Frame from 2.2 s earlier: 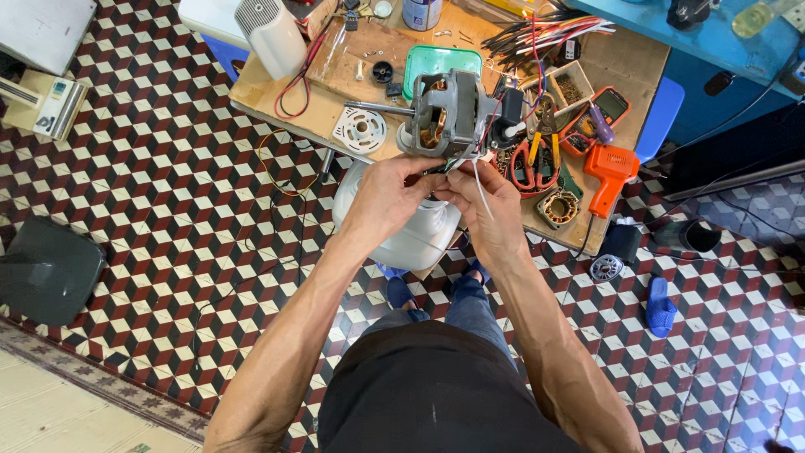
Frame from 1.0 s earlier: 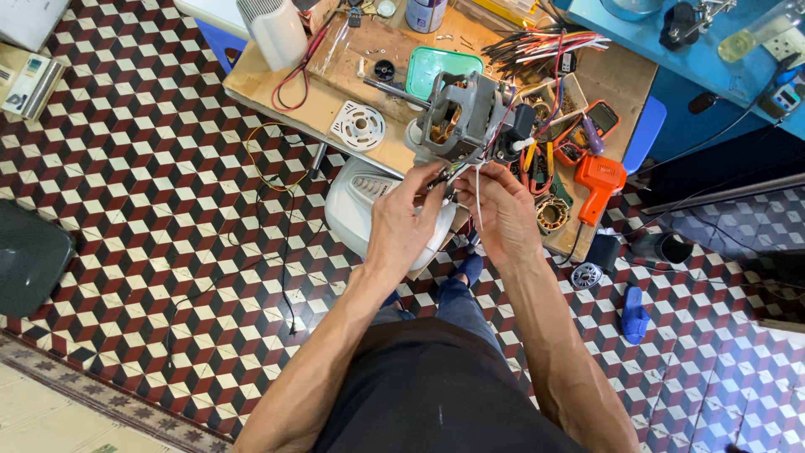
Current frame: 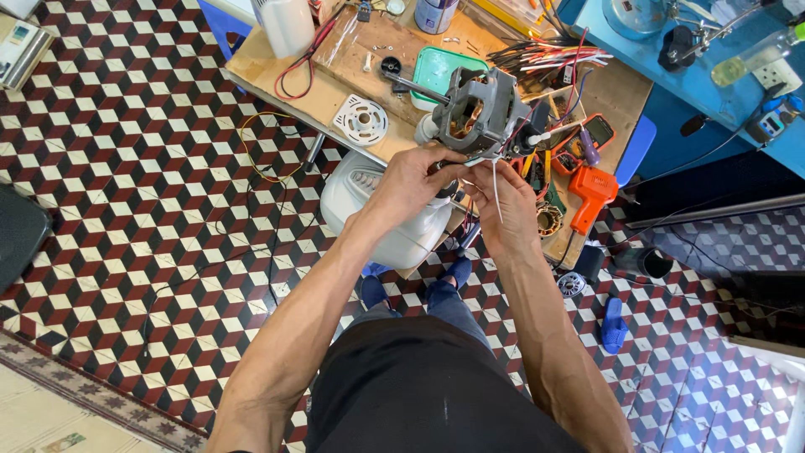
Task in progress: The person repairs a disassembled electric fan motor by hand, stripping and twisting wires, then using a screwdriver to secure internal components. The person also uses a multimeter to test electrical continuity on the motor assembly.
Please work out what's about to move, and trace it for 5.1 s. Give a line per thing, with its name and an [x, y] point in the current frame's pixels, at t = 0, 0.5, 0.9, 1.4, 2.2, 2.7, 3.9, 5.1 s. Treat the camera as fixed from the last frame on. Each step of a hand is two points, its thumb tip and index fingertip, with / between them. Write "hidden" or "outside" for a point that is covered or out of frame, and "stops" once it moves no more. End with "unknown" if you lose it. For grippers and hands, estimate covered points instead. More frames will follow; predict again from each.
grey electric fan motor with wires: [483, 113] [460, 109] [470, 100] [469, 94] [485, 91] [461, 85] [444, 87] [435, 93]
left hand: [458, 174]/[462, 160] [439, 155]/[435, 147] [443, 146]/[444, 138] [452, 135]/[452, 126] [500, 57]/[453, 99] [452, 39]/[417, 89] [443, 42]/[416, 82] [431, 48]/[409, 86]
right hand: [485, 170]/[482, 161] [528, 150]/[522, 140] [515, 137]/[501, 123] [505, 131]/[494, 119] [533, 66]/[488, 81] [526, 37]/[475, 74] [476, 133]/[468, 125] [469, 136]/[463, 131]

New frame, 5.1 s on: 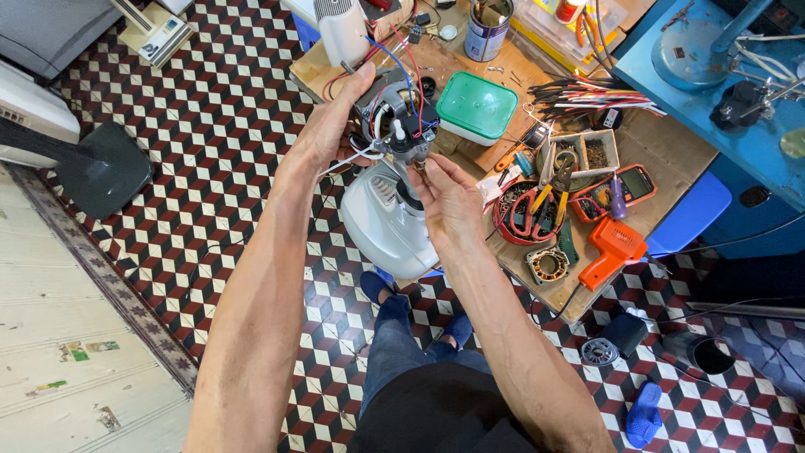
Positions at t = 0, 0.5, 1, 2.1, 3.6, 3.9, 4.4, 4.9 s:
grey electric fan motor with wires: [392, 116] [385, 122] [395, 123] [396, 123] [423, 96] [416, 88] [390, 123] [387, 131]
left hand: [361, 71]/[377, 106] [357, 70]/[378, 105] [365, 72]/[387, 116] [378, 70]/[397, 102] [395, 59]/[418, 95] [387, 59]/[414, 94] [377, 70]/[393, 91] [382, 76]/[397, 93]
right hand: [431, 163]/[429, 157] [418, 171]/[419, 162] [413, 176]/[415, 167] [426, 181]/[421, 175] [473, 132]/[466, 125] [472, 118]/[463, 114] [418, 175]/[418, 165] [407, 192]/[407, 178]

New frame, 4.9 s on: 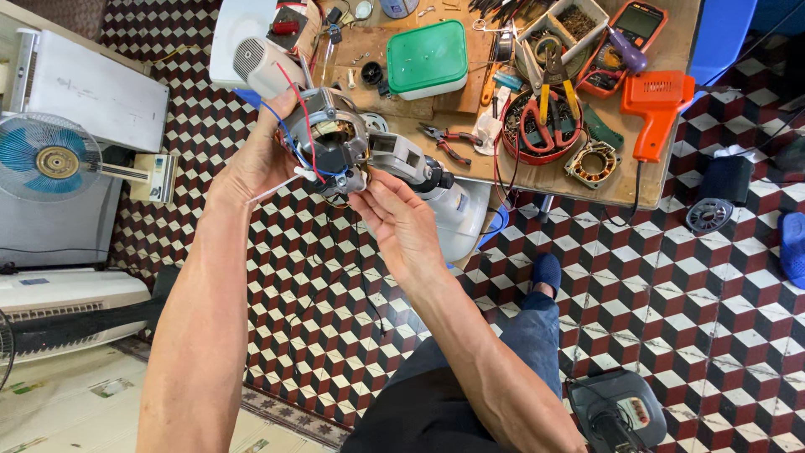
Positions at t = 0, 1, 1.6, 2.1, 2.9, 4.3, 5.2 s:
grey electric fan motor with wires: [327, 142] [316, 123] [303, 119] [283, 144] [298, 153] [292, 160] [292, 160]
left hand: [285, 96]/[319, 101] [265, 99]/[328, 120] [251, 101]/[322, 112] [227, 111]/[307, 113] [193, 152]/[288, 142] [347, 114]/[352, 112] [377, 97]/[379, 96]
right hand: [379, 187]/[373, 174] [372, 144]/[374, 126] [329, 93]/[350, 98] [313, 151]/[344, 143] [395, 164]/[384, 172] [321, 170]/[339, 172] [338, 172]/[348, 179]

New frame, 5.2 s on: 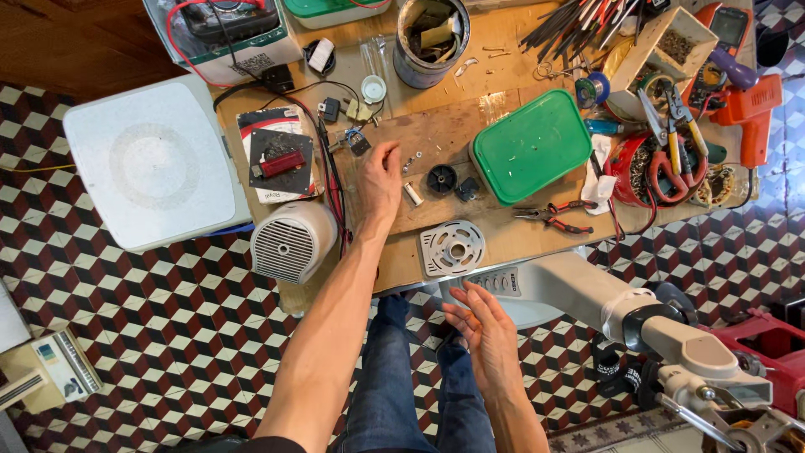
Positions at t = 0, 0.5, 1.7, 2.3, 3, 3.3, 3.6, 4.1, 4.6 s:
small metal screw: [405, 167] [405, 167] [407, 169] [502, 317] outside outside outside outside outside
left hand: [405, 152]/[400, 147] [410, 174]/[405, 168] [406, 153]/[400, 145] [475, 291]/[491, 293] outside/[586, 433] outside outside outside outside/[798, 214]
right hand: [477, 295]/[465, 284] [482, 295]/[469, 285] [488, 299]/[474, 289] [494, 312]/[484, 298] outside outside outside outside outside

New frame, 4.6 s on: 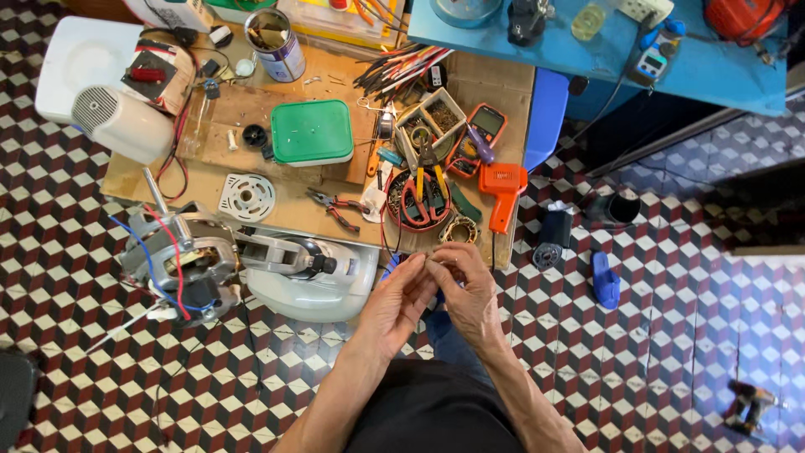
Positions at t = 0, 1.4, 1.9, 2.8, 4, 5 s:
purple-handled screwdriver: [479, 143] [422, 285] [379, 355] [376, 360] [272, 332] [251, 311]
small metal screw: [429, 254] [328, 277] [274, 345] [260, 356] [235, 314] [216, 298]
left hand: [413, 261]/[421, 257] [318, 300]/[327, 293] [262, 360]/[273, 347] [247, 365]/[262, 350] [231, 325]/[233, 311] [215, 311]/[217, 311]
right hand: [432, 267]/[435, 260] [437, 298]/[420, 278] [394, 362]/[371, 340] [389, 368]/[367, 340] [282, 332]/[279, 327] [259, 312]/[262, 308]

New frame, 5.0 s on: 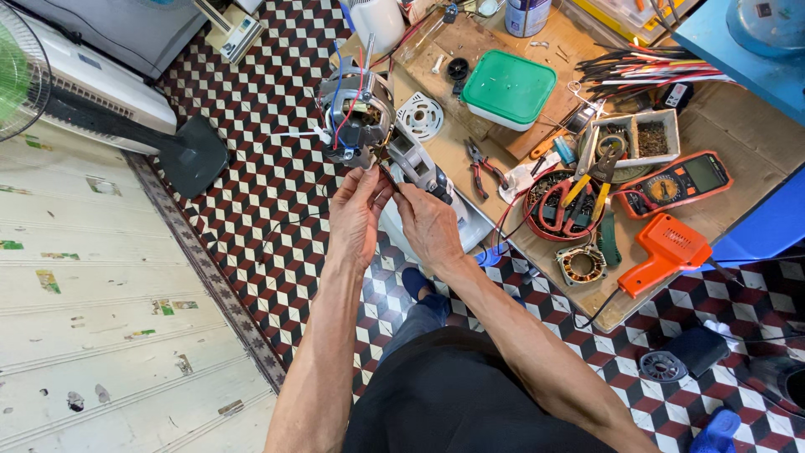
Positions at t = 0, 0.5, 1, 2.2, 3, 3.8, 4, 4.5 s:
left hand: [371, 172]/[372, 174] [371, 172]/[372, 172] [373, 175]/[373, 172] [366, 180]/[379, 174] [388, 170]/[385, 168] stops

